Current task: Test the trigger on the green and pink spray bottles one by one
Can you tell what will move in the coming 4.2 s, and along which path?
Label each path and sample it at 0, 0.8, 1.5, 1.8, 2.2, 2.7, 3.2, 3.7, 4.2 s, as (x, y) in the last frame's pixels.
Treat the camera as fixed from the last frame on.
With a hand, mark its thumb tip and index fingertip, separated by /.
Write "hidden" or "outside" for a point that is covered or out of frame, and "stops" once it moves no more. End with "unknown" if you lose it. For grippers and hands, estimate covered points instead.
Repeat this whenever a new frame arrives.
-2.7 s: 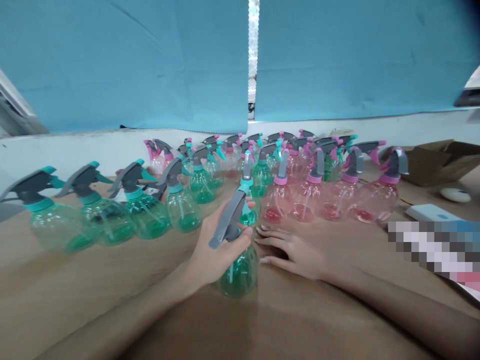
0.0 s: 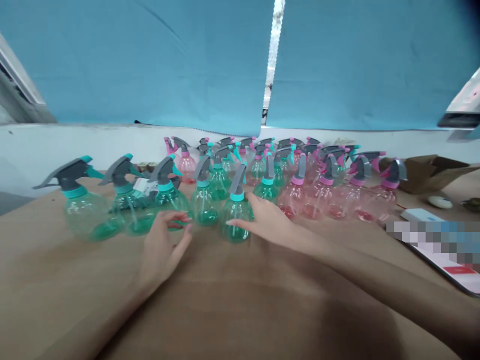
green spray bottle with grey trigger head: (238, 210) (235, 197) (237, 189) stops
green spray bottle with grey trigger head: (266, 189) (266, 189) (266, 189) (267, 192) (264, 193) (282, 219) (287, 228) (283, 228) hidden
left hand: (189, 226)/(184, 216) (204, 238)/(204, 229) (209, 240)/(207, 232) (215, 245)/(216, 237) (234, 237)/(236, 230) (284, 208)/(271, 187) (292, 204)/(291, 188) (283, 209)/(291, 194) unknown
right hand: (229, 222)/(241, 197) (229, 205)/(238, 190) (278, 202)/(277, 195) (263, 197)/(273, 176) (257, 195)/(268, 182) (274, 227)/(282, 214) (281, 260)/(280, 217) (294, 255)/(283, 233) (296, 258)/(281, 230)

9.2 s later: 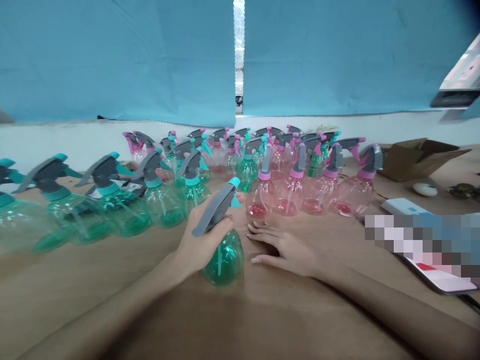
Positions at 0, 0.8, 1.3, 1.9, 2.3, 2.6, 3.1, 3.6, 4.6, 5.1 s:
left hand: (230, 217)/(238, 207) (238, 216)/(242, 201) (240, 219)/(242, 192) (237, 225)/(245, 192) (238, 225)/(245, 189) (236, 225)/(245, 209) (236, 226)/(244, 197) (237, 224)/(245, 197) (236, 225)/(245, 197) (236, 229)/(243, 219)

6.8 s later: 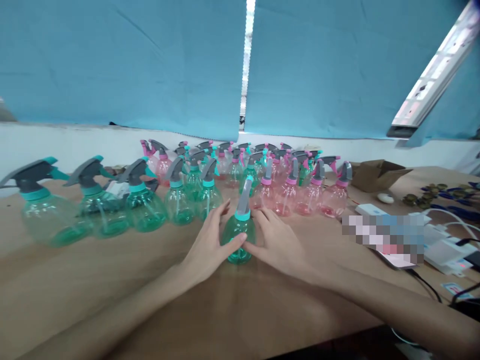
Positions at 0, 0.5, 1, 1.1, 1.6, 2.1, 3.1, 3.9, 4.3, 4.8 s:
green spray bottle with grey trigger head: (241, 229) (238, 200) (238, 195) (242, 188) stops
pink spray bottle with grey trigger head: (265, 192) (265, 192) (265, 192) (265, 192) (266, 192) (265, 193) (271, 235) (250, 230) stops
left hand: (243, 233)/(232, 202) (212, 252)/(220, 235) (235, 245)/(242, 232) (240, 242)/(247, 229) (264, 236)/(271, 226) (266, 238)/(273, 231) (288, 214)/(281, 196) (259, 209)/(263, 196) (258, 213)/(263, 207) (257, 213)/(261, 207)
right hand: (241, 238)/(247, 223) (235, 205)/(243, 193) (239, 202)/(247, 184) (253, 198)/(256, 187) (260, 197)/(272, 179) (257, 194)/(268, 186) (261, 246)/(272, 229) (275, 229)/(265, 223) (263, 235)/(257, 225) (265, 236)/(258, 223)

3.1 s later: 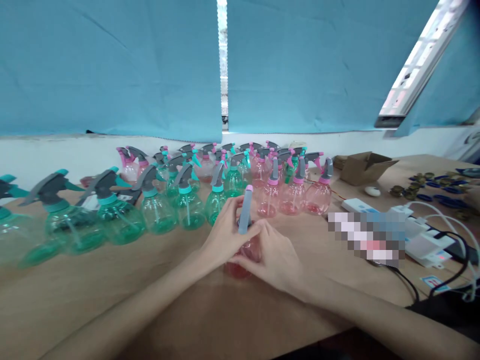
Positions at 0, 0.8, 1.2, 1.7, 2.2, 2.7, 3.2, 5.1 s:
pink spray bottle with grey trigger head: (242, 246) (220, 242) (220, 239) (221, 239) (223, 239) stops
left hand: (261, 222)/(255, 203) (232, 218)/(237, 203) (231, 222)/(237, 215) (230, 222)/(234, 216) (235, 220)/(238, 197) (237, 220)/(238, 194) (235, 223)/(240, 209) (229, 225)/(234, 208)
right hand: (233, 258)/(248, 236) (254, 235)/(245, 229) (245, 241)/(240, 230) stops

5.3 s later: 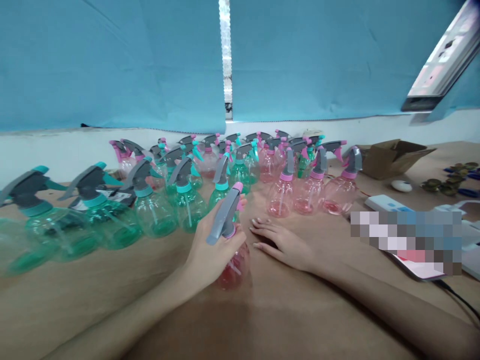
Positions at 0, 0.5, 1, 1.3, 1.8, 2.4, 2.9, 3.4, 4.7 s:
left hand: (236, 231)/(244, 208) (241, 224)/(245, 203) (242, 224)/(246, 206) (242, 224)/(246, 204) (242, 224)/(246, 206) (235, 230)/(245, 209) (236, 230)/(246, 209) (237, 226)/(241, 202) (245, 231)/(243, 187)

